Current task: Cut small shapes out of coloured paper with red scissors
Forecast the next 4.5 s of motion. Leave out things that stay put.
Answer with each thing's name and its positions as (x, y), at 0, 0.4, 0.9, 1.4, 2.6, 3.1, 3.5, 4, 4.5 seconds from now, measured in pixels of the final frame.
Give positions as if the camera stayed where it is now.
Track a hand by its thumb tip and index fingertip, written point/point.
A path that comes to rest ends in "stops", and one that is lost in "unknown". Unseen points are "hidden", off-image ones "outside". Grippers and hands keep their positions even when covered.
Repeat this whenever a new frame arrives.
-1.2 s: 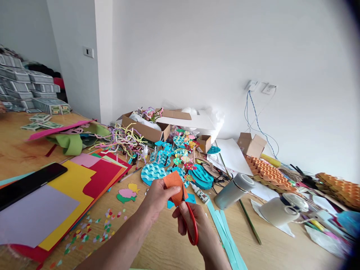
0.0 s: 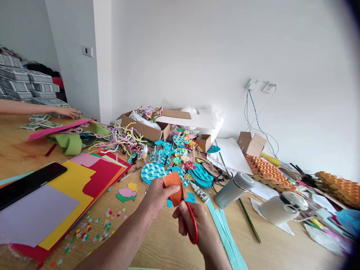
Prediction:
orange paper piece: (174, 186) (174, 186) (172, 187) (168, 185) stops
red scissors: (188, 212) (188, 212) (186, 210) (180, 206) stops
left hand: (182, 187)/(182, 190) (181, 187)/(181, 189) (180, 184)/(179, 188) (175, 184)/(173, 185) stops
right hand: (180, 198)/(175, 217) (180, 198)/(175, 218) (177, 198)/(173, 218) (172, 194)/(168, 216) stops

